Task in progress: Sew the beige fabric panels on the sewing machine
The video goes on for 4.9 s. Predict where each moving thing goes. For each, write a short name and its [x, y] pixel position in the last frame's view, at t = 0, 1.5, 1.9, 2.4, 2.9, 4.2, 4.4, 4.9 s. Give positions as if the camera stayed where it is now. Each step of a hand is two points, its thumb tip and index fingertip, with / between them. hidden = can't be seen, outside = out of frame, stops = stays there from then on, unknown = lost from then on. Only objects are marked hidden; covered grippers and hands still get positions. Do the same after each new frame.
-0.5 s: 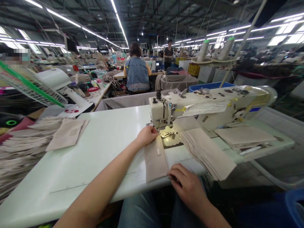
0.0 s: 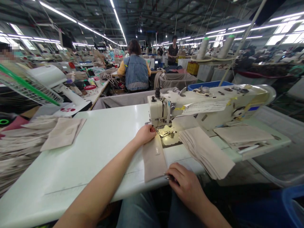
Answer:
beige fabric panel: [154, 158] [153, 146] [152, 142] [150, 133] [147, 127] [142, 123] [136, 126] [135, 125]
beige fabric panel: [209, 150] [209, 150] [209, 150] [209, 150] [206, 148] [170, 164] [161, 184] [163, 167]
small thread snips: [170, 178] [168, 168] [166, 159] [220, 148] [220, 148] [195, 171] [191, 175] [196, 171]
left hand: [154, 133]/[153, 135] [159, 176]/[165, 170] [160, 166]/[163, 161] [158, 154]/[162, 151] [156, 146]/[160, 143] [152, 137]/[154, 134] [150, 137]/[152, 140] [156, 140]/[152, 141]
right hand: [173, 178]/[166, 177] [172, 170]/[163, 167] [172, 161]/[165, 158] [216, 145]/[213, 144] [215, 144]/[214, 143] [185, 164]/[182, 164] [181, 173]/[179, 175] [185, 160]/[180, 159]

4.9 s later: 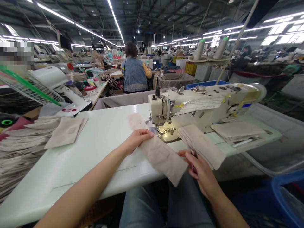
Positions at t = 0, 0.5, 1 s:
beige fabric panel: [163, 158] [159, 158] [156, 153]
small thread snips: [194, 161] [186, 169] [176, 173]
right hand: [184, 153]/[179, 153] [177, 165]/[177, 164] [179, 172]/[169, 170]

